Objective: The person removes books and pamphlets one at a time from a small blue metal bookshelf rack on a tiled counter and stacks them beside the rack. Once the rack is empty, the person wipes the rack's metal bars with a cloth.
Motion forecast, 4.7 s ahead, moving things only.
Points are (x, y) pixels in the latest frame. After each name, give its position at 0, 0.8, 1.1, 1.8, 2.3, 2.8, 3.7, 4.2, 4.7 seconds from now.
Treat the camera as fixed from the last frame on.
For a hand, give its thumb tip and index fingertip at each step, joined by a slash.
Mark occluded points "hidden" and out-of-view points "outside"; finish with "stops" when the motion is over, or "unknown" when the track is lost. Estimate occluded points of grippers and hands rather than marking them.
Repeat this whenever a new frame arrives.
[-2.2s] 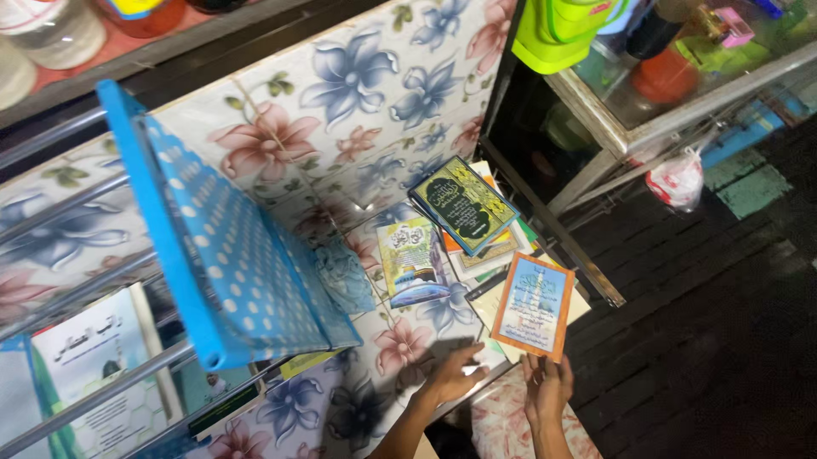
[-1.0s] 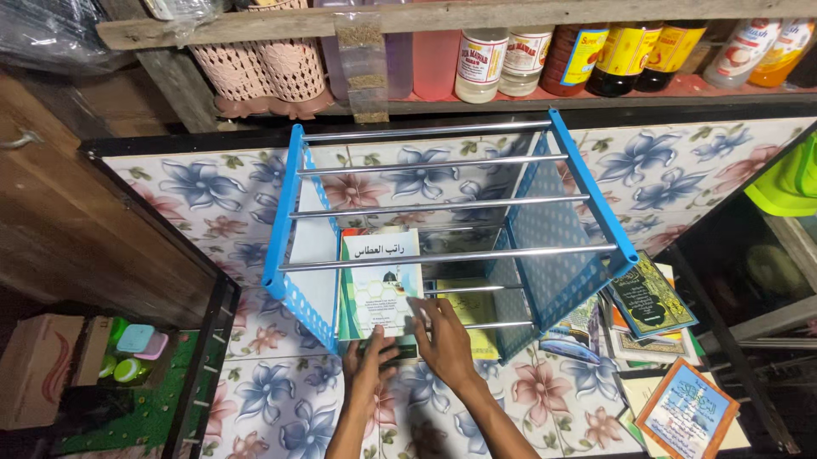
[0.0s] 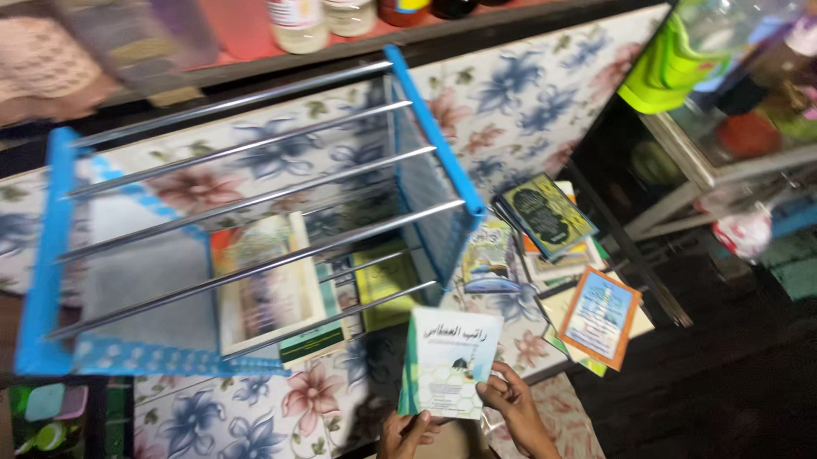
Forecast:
white and green booklet: (451, 363) (493, 257) (510, 268) stops
multicolored booklet with red corner: (266, 283) (266, 283) (266, 283) (266, 283) (266, 283) (272, 279) (350, 314) (486, 347) (488, 260)
left hand: (426, 411)/(426, 402) (489, 295)/(493, 297) (509, 314)/(512, 315) (305, 342)/(322, 329) (273, 334)/(280, 328) (267, 330)/(282, 318) (336, 368)/(345, 360) (467, 370)/(469, 357) (488, 310)/(465, 289)
right hand: (480, 389)/(480, 367) (531, 288)/(530, 270) (544, 282)/(544, 271) (439, 312)/(423, 308) (298, 334)/(282, 312) (300, 312)/(309, 278) (404, 336)/(401, 324) (526, 368)/(527, 359) (514, 291)/(508, 279)

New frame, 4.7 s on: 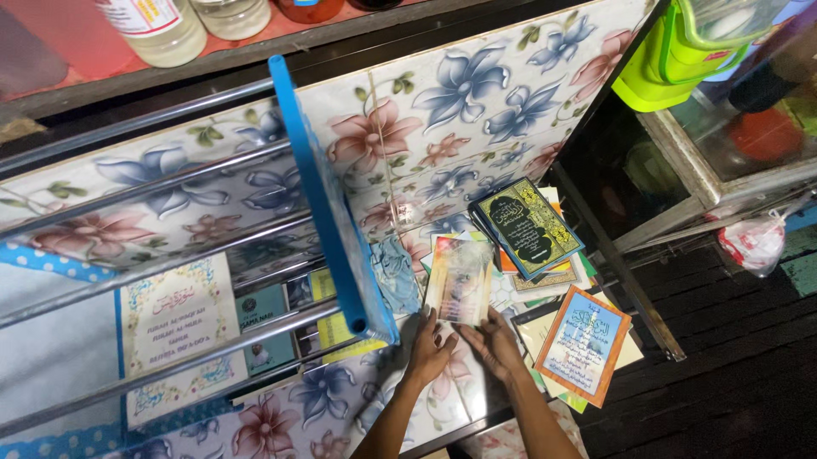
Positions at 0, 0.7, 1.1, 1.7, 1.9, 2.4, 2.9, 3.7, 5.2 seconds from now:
cream booklet with floral border: (183, 338) (183, 338) (183, 338) (185, 333) (183, 343) (346, 422) (456, 373) (452, 271) (447, 295)
left hand: (456, 339)/(433, 312) (433, 372)/(431, 347) (281, 393)/(304, 368) (177, 396)/(203, 373) (180, 408)/(205, 379) outside/(350, 451) (454, 441)/(458, 440) (462, 339)/(451, 314) (346, 366)/(347, 344)
right hand: (484, 320)/(480, 304) (460, 367)/(456, 355) (362, 388)/(351, 375) (221, 373)/(237, 338) (217, 391)/(227, 352) outside/(404, 436) (514, 387)/(508, 369) (501, 292)/(498, 274) (389, 354)/(389, 333)

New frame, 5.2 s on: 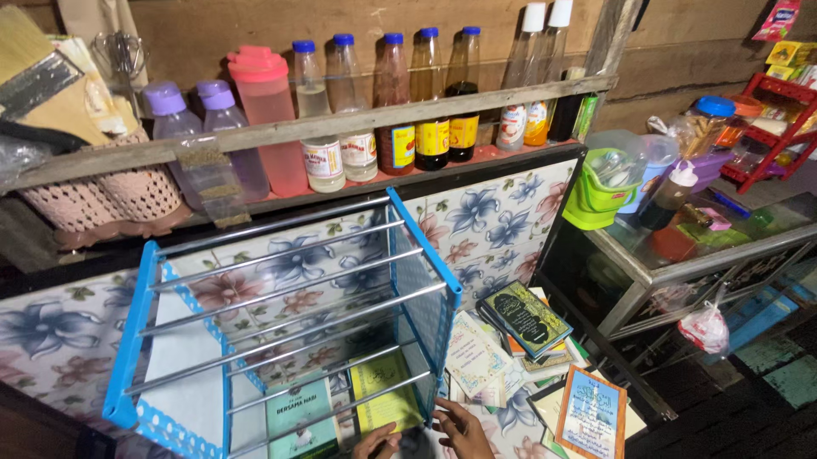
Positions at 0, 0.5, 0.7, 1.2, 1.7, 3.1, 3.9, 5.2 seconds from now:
yellow booklet: (384, 390) (384, 390) (384, 390) (384, 390) (385, 397) outside (520, 420) (492, 452)
left hand: (402, 428)/(398, 414) (375, 455)/(371, 439) (373, 452)/(369, 439) (375, 427)/(362, 411) (376, 432)/(364, 416) outside outside/(483, 432) (383, 456)/(364, 437)
right hand: (438, 414)/(435, 398) (412, 440)/(406, 424) (402, 442)/(398, 419) (405, 418)/(401, 399) (405, 425)/(402, 404) outside (527, 448)/(533, 422) (412, 456)/(411, 447)

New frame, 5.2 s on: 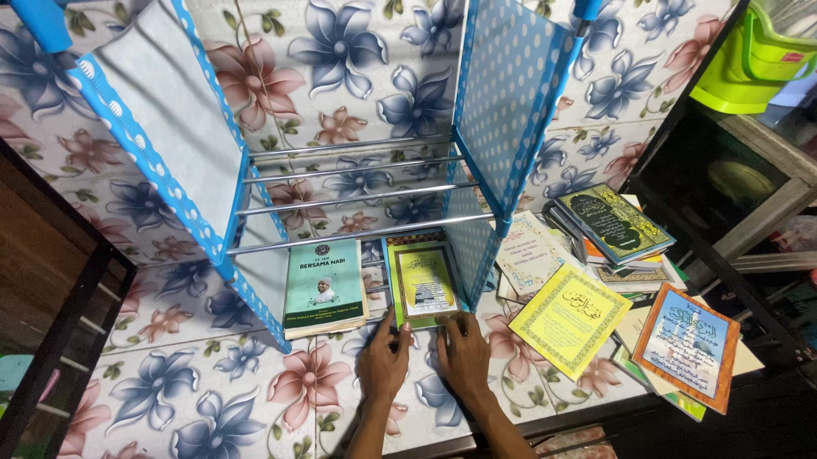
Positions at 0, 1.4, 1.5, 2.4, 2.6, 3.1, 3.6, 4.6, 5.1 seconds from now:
green and yellow framed booklet: (425, 282) (576, 314) (583, 314) (616, 322) stops
brown-bordered white and yellow booklet: hidden (426, 273) (426, 273) (426, 273) (426, 273) (418, 284) (419, 290) (588, 315) (594, 316)
left hand: (408, 327)/(388, 305) (523, 342)/(520, 309) (524, 344)/(518, 311) (381, 334)/(378, 317) (403, 338)/(386, 305) (395, 330)/(386, 329) (396, 343)/(388, 332) (546, 334)/(531, 326) (461, 325)/(454, 325)
right hand: (442, 333)/(442, 322) (582, 360)/(583, 350) (586, 360)/(591, 350) (488, 350)/(488, 331) (451, 335)/(479, 296) (460, 318)/(469, 316) (457, 335)/(460, 324) (609, 360)/(610, 360) (597, 351)/(589, 350)

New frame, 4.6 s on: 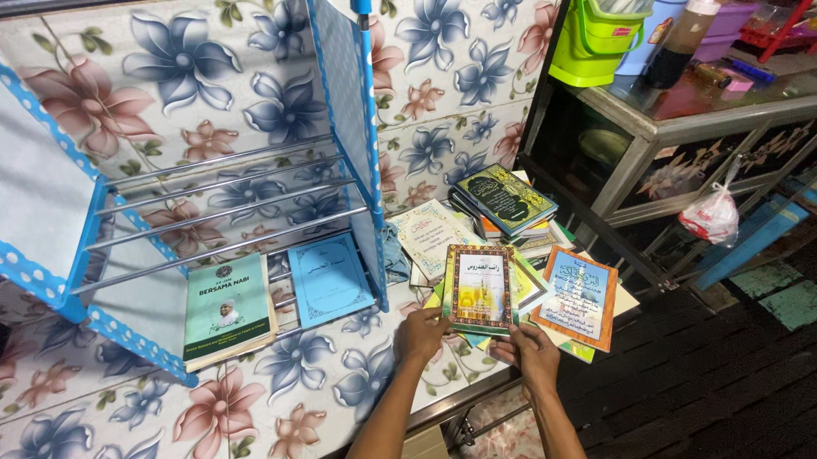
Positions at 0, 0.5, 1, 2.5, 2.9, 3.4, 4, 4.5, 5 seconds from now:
brown-bordered white and yellow booklet: (481, 289) (478, 290) (458, 276) stops
light blue pamphlet: (331, 279) (331, 279) (331, 279) (425, 311) (508, 291) (496, 292) (513, 290) stops
light blue pamphlet with bold title: hidden hidden hidden (330, 289) (330, 289) (330, 289) (333, 292) (340, 302) (434, 304)
left hand: (453, 316)/(442, 310) (373, 322)/(369, 324) (313, 333)/(292, 316) (392, 374)/(395, 369) (453, 313)/(452, 299) (408, 339)/(405, 321) (306, 343)/(288, 328) (314, 357)/(299, 344) (421, 375)/(416, 364)
right hand: (514, 328)/(517, 328) (499, 321)/(494, 323) (364, 319)/(372, 303) (461, 347)/(462, 327) (508, 342)/(519, 329) (467, 349)/(480, 326) (367, 315)/(377, 322) (369, 320)/(371, 312) (483, 340)/(483, 327)

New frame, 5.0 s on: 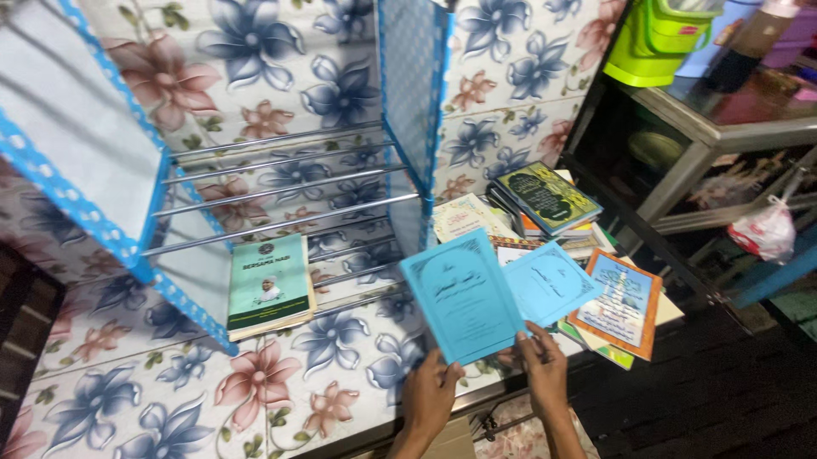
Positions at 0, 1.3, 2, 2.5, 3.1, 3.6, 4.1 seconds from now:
light blue pamphlet with bold title: (463, 298) (540, 285) stops
green Bersama Nabi book: (268, 284) (268, 284) (280, 292) (377, 316) (505, 297) (520, 280) (506, 290)
left hand: (457, 365)/(451, 354) (278, 336)/(243, 323) (283, 337)/(280, 337) (353, 365)/(343, 346) (463, 334)/(453, 306) (474, 338)/(470, 313) (432, 338)/(431, 320)
right hand: (520, 335)/(518, 323) (337, 328)/(338, 316) (321, 311)/(322, 314) (423, 348)/(415, 339) (538, 347)/(533, 334) (537, 327)/(557, 314) (477, 351)/(477, 329)

